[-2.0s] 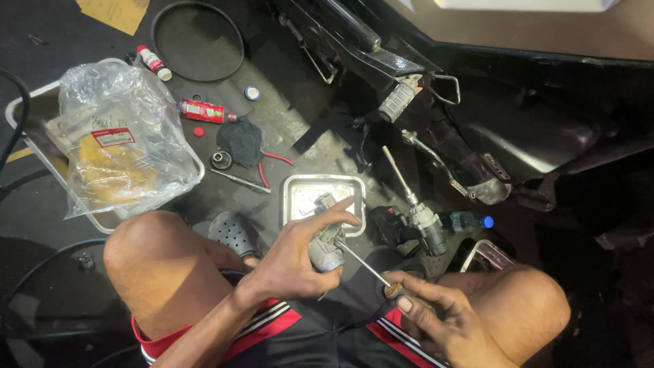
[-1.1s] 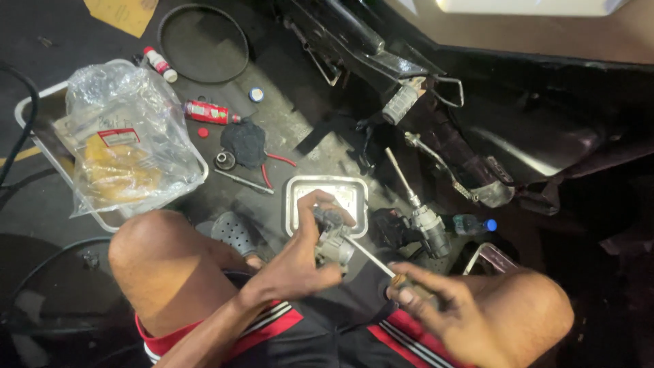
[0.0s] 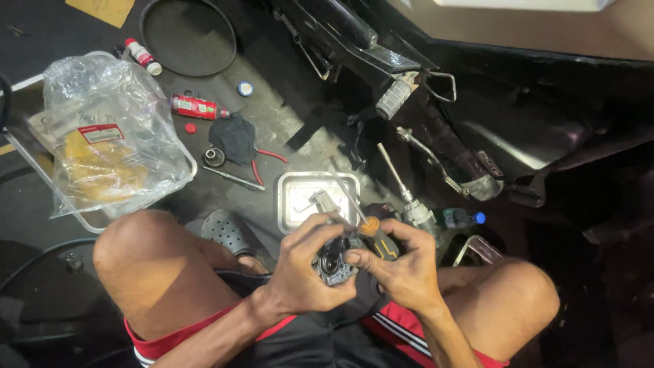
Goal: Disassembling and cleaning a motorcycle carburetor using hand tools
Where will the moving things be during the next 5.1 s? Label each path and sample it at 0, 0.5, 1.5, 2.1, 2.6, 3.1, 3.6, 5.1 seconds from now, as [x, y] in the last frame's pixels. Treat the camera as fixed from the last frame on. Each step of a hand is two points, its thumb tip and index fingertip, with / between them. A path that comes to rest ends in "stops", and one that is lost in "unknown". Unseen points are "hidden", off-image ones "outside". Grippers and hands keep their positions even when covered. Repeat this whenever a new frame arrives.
gray metal carburetor body: [335, 260] [319, 232] [319, 242] [321, 236] [332, 243] [312, 248] [322, 246] [318, 231]
screwdriver with black and orange handle: [369, 226] [416, 277] [390, 307] [368, 299] [373, 237] [381, 213] [375, 212] [356, 234]
black plastic sensor housing: [341, 230] [332, 219] [331, 233] [330, 222] [346, 234] [354, 235] [347, 229] [342, 224]
left hand: [348, 268]/[347, 226] [335, 244]/[329, 205] [328, 246]/[328, 217] [329, 244]/[326, 206] [342, 261]/[337, 220] [329, 255]/[315, 221] [325, 257]/[328, 219] [336, 227]/[338, 222]
right hand: [346, 254]/[361, 237] [410, 246]/[396, 227] [410, 337]/[386, 311] [373, 330]/[366, 299] [339, 257]/[355, 223] [332, 251]/[346, 226] [330, 241]/[346, 219] [348, 210]/[328, 217]

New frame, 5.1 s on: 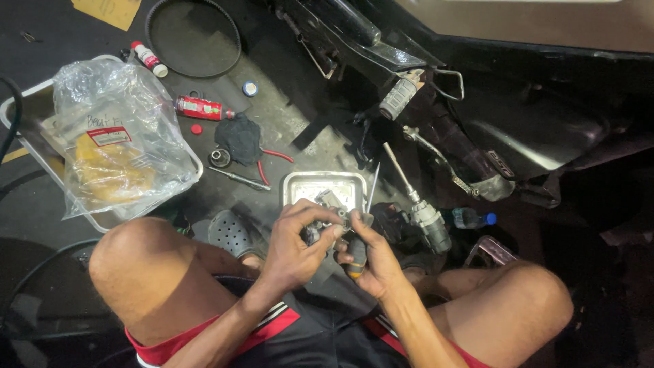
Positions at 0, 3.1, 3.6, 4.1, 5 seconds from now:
gray metal carburetor body: [322, 231] hidden [179, 196] [301, 208] [322, 212]
screwdriver with black and orange handle: [362, 233] [169, 128] hidden hidden hidden
left hand: [340, 227]/[342, 221] [177, 196]/[189, 182] [204, 188]/[175, 165] [316, 204]/[301, 200] [322, 189]/[310, 204]
right hand: [354, 209]/[334, 216] [140, 137]/[167, 132] unknown

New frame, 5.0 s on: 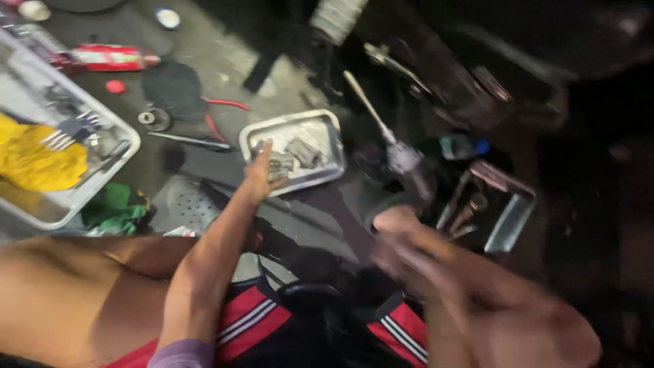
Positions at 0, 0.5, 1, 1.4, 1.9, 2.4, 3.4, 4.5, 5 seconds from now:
gray metal carburetor body: [278, 164] [272, 169] [287, 169] [297, 158] [303, 166] [304, 165] [285, 150] [295, 157] [294, 157]
screwdriver with black and orange handle: hidden [333, 188] [294, 168] [303, 168] [316, 168] [328, 168] [329, 219] [326, 231] [311, 239]
left hand: [271, 138]/[264, 156] [258, 142]/[267, 163] [275, 140]/[292, 157] [297, 139]/[290, 148] [290, 149]/[300, 152] [281, 144]/[313, 148] [263, 136]/[283, 130] [271, 143]/[294, 133] [267, 150]/[302, 142]
right hand: [374, 225]/[371, 225] [326, 203]/[328, 195] [275, 167]/[281, 163] [300, 159]/[306, 165] [302, 169]/[312, 166] [312, 171]/[319, 169] [330, 233]/[327, 203] [326, 244]/[323, 208] [302, 242]/[301, 183]

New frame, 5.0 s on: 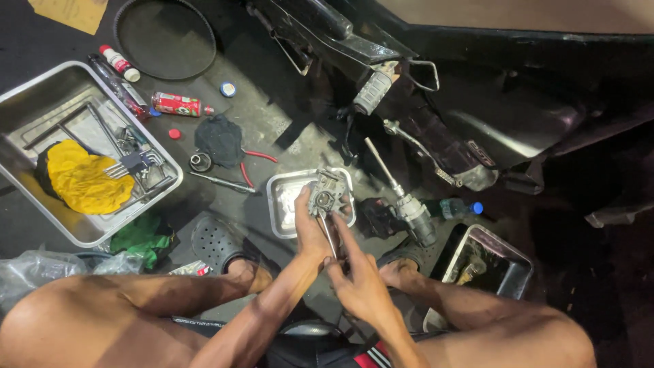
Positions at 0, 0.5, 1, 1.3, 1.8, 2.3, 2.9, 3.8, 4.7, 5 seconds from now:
gray metal carburetor body: [327, 196] [335, 198] [336, 199] [329, 194] [326, 190] [310, 186] [290, 180] [222, 157] [216, 157] [214, 157]
screwdriver with black and orange handle: [338, 262] [343, 250] [341, 248] [340, 247] [338, 244] [337, 227] [351, 236] [323, 215] [167, 167] [231, 210]
left hand: [307, 188]/[334, 185] [314, 190]/[347, 192] [314, 189]/[344, 185] [308, 186]/[332, 177] [306, 186]/[329, 185] [292, 184]/[299, 191] [283, 184]/[279, 186] [244, 167]/[213, 161] unknown
right hand: [331, 263]/[334, 214] [343, 258]/[335, 206] [336, 260]/[332, 208] [331, 259]/[327, 204] [336, 252]/[329, 202] [333, 228]/[332, 179] [352, 215]/[351, 171] [323, 192]/[313, 161] [153, 152]/[146, 153] [280, 270]/[276, 261]

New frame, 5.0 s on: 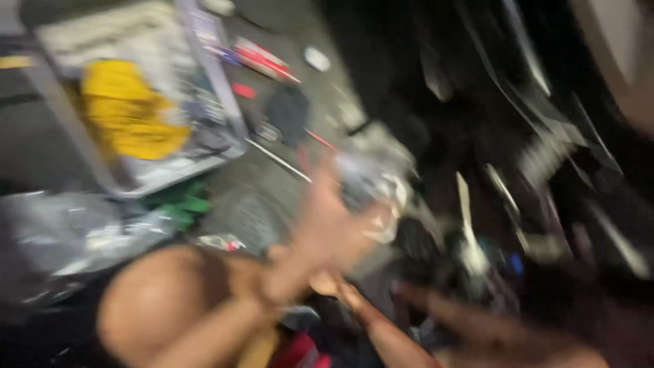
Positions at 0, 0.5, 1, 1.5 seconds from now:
gray metal carburetor body: [368, 189] [330, 212] [322, 209] [313, 212]
screwdriver with black and orange handle: [280, 192] [331, 259] [323, 265] [323, 265]
small plastic bottle with blue cap: [516, 274] [516, 274] [516, 274] [514, 296]
left hand: [386, 211]/[372, 170] [342, 223]/[329, 208] [328, 216]/[309, 199] [312, 217]/[305, 203]
right hand: [304, 262]/[300, 251] [344, 258]/[349, 251] [398, 270]/[395, 268] [463, 261]/[477, 268]

